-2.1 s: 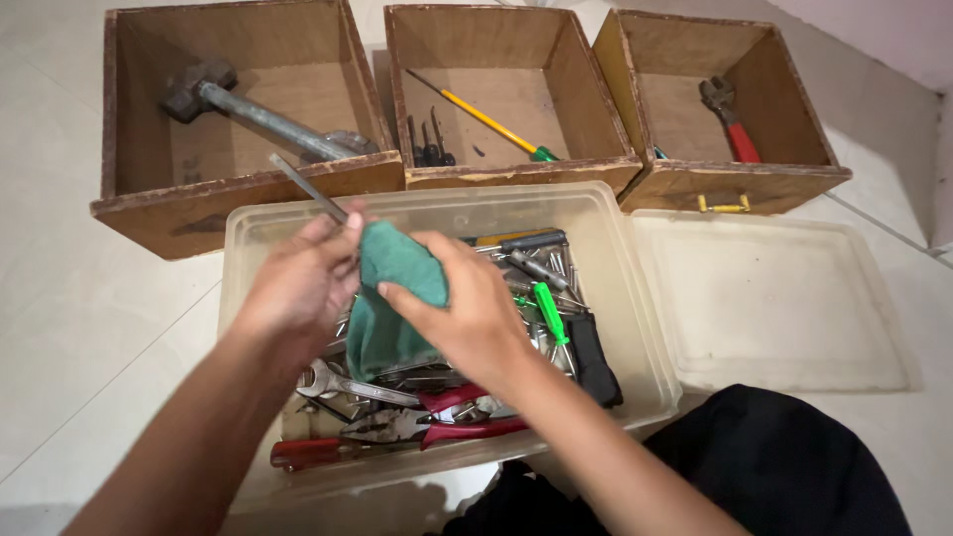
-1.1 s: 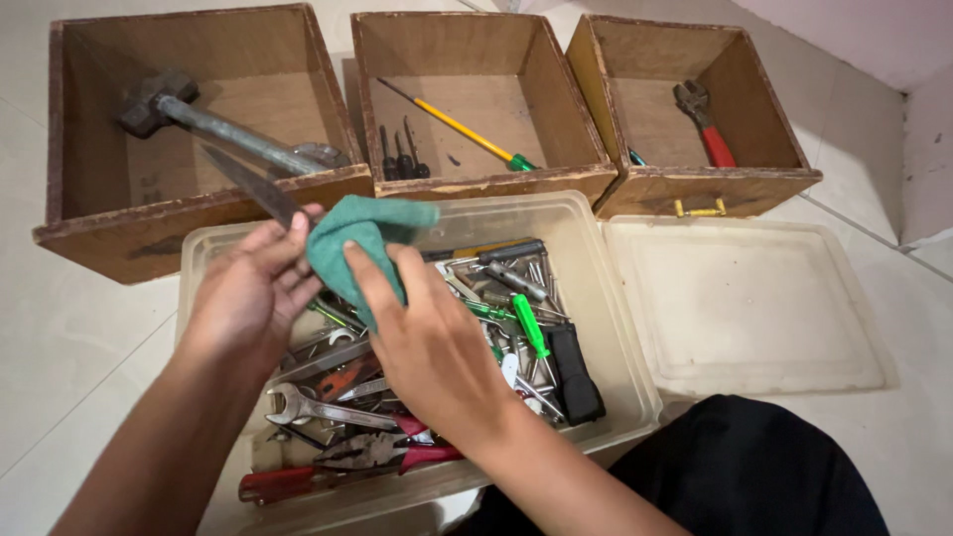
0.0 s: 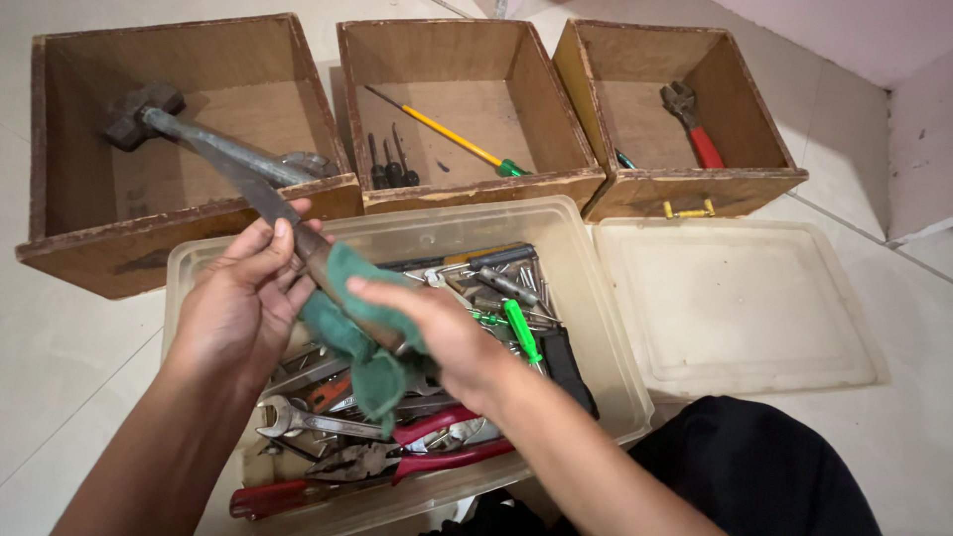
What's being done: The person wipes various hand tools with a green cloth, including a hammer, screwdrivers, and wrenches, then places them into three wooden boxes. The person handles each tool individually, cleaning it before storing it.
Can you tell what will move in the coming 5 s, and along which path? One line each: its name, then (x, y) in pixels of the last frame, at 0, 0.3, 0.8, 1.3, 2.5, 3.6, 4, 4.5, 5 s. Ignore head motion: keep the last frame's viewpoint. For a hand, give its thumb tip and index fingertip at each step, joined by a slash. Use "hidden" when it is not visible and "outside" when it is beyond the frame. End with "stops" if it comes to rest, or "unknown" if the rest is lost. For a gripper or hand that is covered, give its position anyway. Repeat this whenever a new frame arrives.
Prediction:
wooden-handled knife: (310, 246) (295, 236) (302, 252) (257, 240) (291, 249) (217, 202) (172, 147) (176, 177) (178, 191)
green cloth: (365, 331) (362, 311) (365, 369) (334, 286) (371, 289) (476, 277) stops
left hand: (280, 230)/(306, 211) (271, 226)/(295, 209) (267, 227)/(289, 210) (227, 223)/(249, 208) (239, 223)/(270, 213) (191, 182)/(208, 187) (183, 144)/(139, 124) (161, 127)/(174, 133) (181, 120)/(200, 129)
right hand: (357, 281)/(336, 308) (342, 325)/(348, 306) (388, 266)/(356, 306) (358, 340)/(339, 272) (373, 297)/(367, 256) (299, 284)/(299, 214) (251, 182)/(218, 124) (243, 191)/(226, 156) (227, 200)/(231, 176)

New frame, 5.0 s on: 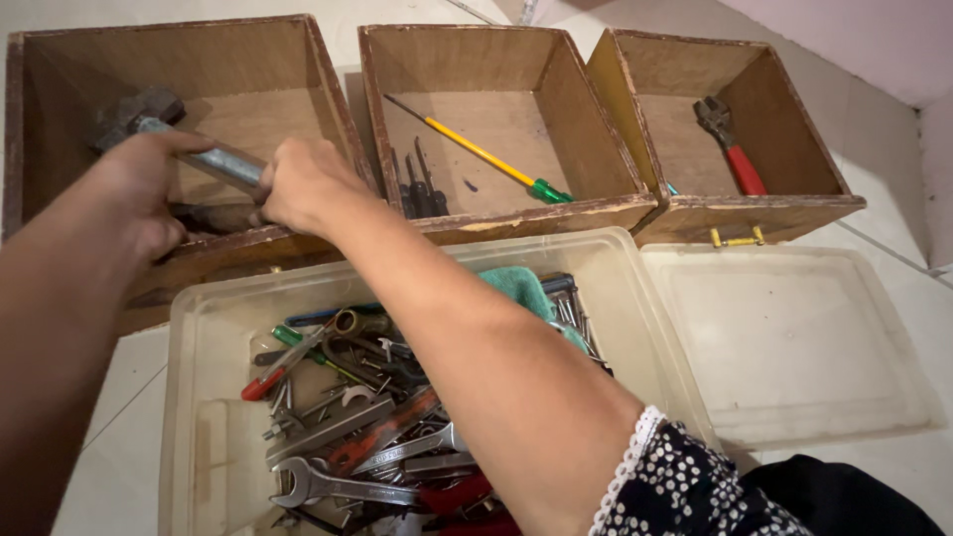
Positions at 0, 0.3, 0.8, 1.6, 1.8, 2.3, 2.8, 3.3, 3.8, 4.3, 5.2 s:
wooden-handled knife: (205, 217) (134, 208) (229, 223) (218, 222) (217, 215) (221, 193) (241, 200) stops
green cloth: (524, 299) (524, 299) (524, 299) (524, 299) (524, 299) (524, 299) (524, 299) (524, 299) (496, 330) (566, 293) (558, 297)
green-handled screwdriver with bare steel shaft: hidden hidden hidden hidden hidden hidden hidden hidden (527, 399) (522, 412) (469, 351)
left hand: (204, 137)/(223, 146) (260, 170)/(236, 184) (206, 226)/(227, 217) (201, 200)/(211, 195) (194, 204)/(211, 202) (196, 205)/(207, 182) (226, 195)/(195, 126) (450, 370)/(454, 300) (430, 385)/(425, 333) (462, 405)/(482, 380) (448, 360)/(441, 349)
right hand: (256, 226)/(259, 198) (285, 207)/(261, 189) (283, 216)/(257, 196) (246, 216)/(263, 209) (255, 218)/(262, 206) (258, 217)/(269, 211) (311, 164)/(309, 160) (472, 376)/(469, 312) (517, 352)/(493, 330) (602, 253)/(586, 256) (584, 265)/(559, 260)

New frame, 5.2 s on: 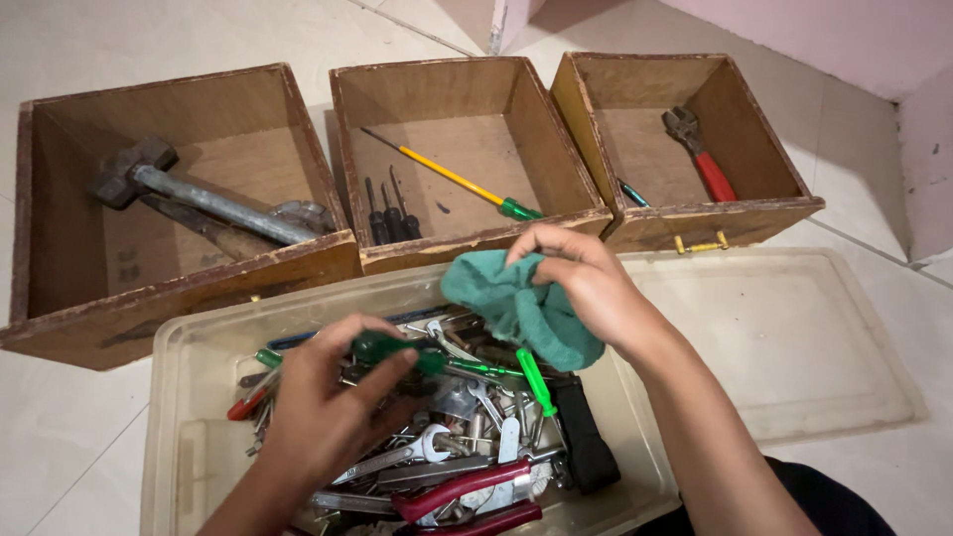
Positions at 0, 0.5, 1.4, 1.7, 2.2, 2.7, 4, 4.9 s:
green cloth: (521, 307) (438, 319) (439, 389) (414, 382) (432, 375) (416, 358) (443, 378) (428, 352)
green-handled screwdriver with bare steel shaft: (432, 360) (391, 304) (378, 315) (366, 312) (378, 317) (363, 313) (388, 317) (358, 318)
left hand: (408, 369)/(403, 358) (351, 300)/(366, 288) (308, 283)/(330, 263) (305, 277)/(308, 268) (367, 313)/(366, 293) (344, 304)/(330, 301) (376, 333)/(369, 285) (368, 322)/(372, 325)
right hand: (535, 274)/(512, 271) (432, 335)/(416, 287) (408, 329)/(409, 350) (390, 340)/(382, 329) (404, 333)/(410, 339) (400, 338)/(397, 311) (413, 315)/(425, 343) (414, 338)/(399, 307)

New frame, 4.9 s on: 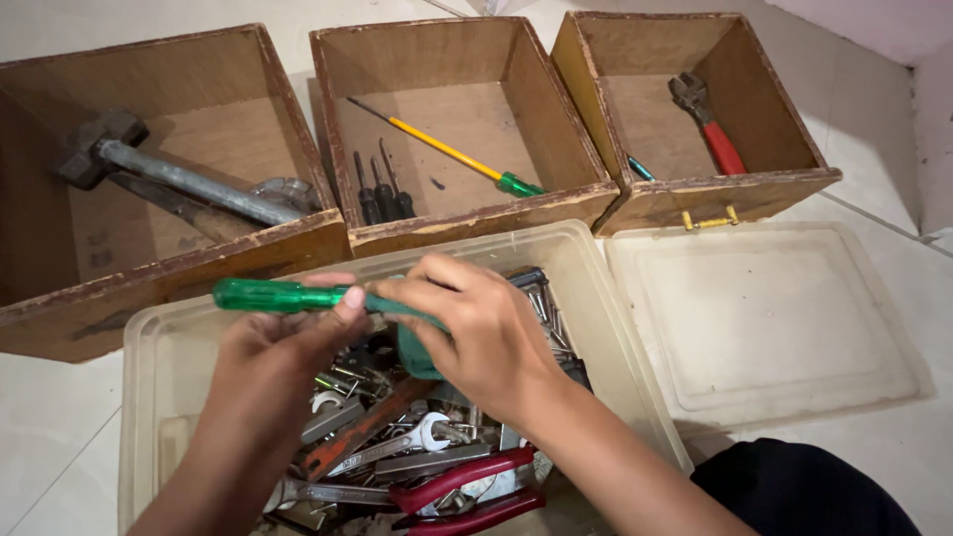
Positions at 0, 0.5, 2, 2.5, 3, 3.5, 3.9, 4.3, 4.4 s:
green cloth: (418, 335) (426, 331) (429, 337) (427, 340) (432, 332) (432, 331) (434, 350) stops
green-handled screwdriver with bare steel shaft: (343, 299) (355, 299) (355, 300) (348, 294) (350, 297) (348, 285) (348, 286) (336, 280) (334, 281)
left hand: (354, 303)/(359, 306) (353, 304)/(362, 299) (356, 300)/(371, 312) (349, 304)/(357, 306) (349, 304)/(354, 284) (335, 300)/(327, 270) (337, 302)/(328, 267) (323, 296)/(313, 267) (319, 292)/(309, 265)
right hand: (403, 321)/(385, 287) (402, 313)/(399, 288) (402, 313)/(402, 289) (403, 309)/(402, 295) (403, 310)/(400, 290) (408, 307)/(401, 282) (403, 300)/(414, 301) (409, 293)/(427, 303) (408, 293)/(422, 293)

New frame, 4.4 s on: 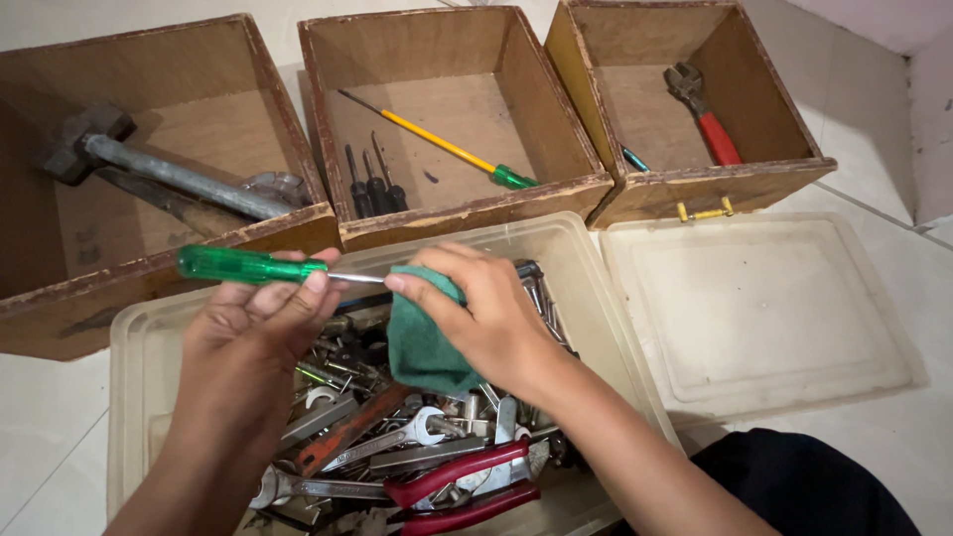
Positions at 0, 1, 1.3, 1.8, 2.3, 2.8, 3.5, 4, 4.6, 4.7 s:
green cloth: (427, 335) (441, 320) (452, 322) (473, 285) (483, 257) (357, 303) (375, 324) (349, 294) (381, 319) (357, 311)
green-handled screwdriver with bare steel shaft: (323, 272) (303, 265) (299, 267) (379, 292) (332, 277) (327, 262) (332, 280) (309, 279) (328, 281) (316, 276)
left hand: (308, 284)/(298, 256) (288, 271)/(273, 253) (286, 271)/(272, 258) (328, 282)/(359, 295) (340, 291)/(358, 279) (315, 279)/(336, 276) (322, 291)/(337, 288) (299, 265)/(300, 282) (322, 275)/(334, 281) (313, 268)/(329, 277)
right hand: (398, 285)/(413, 285) (410, 266)/(408, 270) (422, 267)/(433, 274) (487, 200)/(467, 221) (550, 176)/(503, 189) (348, 325)/(338, 259) (343, 327)/(363, 316) (354, 336)/(328, 297) (348, 327)/(364, 301) (349, 328)/(345, 287)

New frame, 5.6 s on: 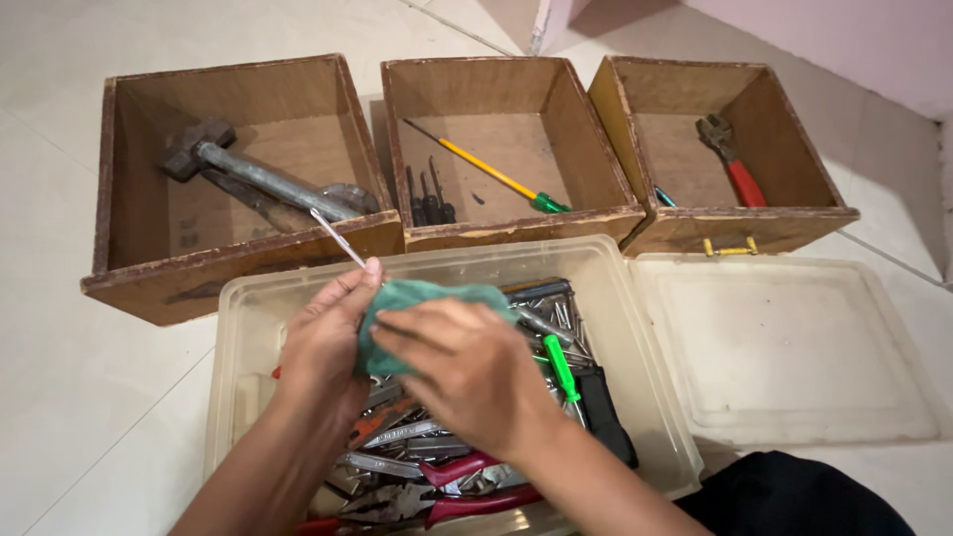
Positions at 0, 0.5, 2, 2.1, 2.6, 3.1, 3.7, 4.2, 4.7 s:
green cloth: (417, 313) (449, 322) (466, 355) (466, 359) (466, 358) (465, 354) (458, 362) (454, 364) (446, 373)
green-handled screwdriver with bare steel shaft: (372, 275) (396, 283) (396, 304) (391, 307) (398, 309) (407, 314) (393, 324) stops
left hand: (370, 269)/(383, 277) (382, 273)/(385, 278) (374, 272)/(392, 278) (370, 278)/(385, 271) (377, 275)/(396, 275) (388, 282)/(409, 280) (379, 283)/(408, 282) stops
right hand: (399, 376)/(376, 331) (422, 325)/(441, 308) (428, 319)/(419, 295) (426, 328)/(419, 305) (428, 324)/(422, 302) (431, 316)/(423, 296) (417, 333)/(408, 312) (410, 343)/(404, 323) (406, 346)/(397, 327)

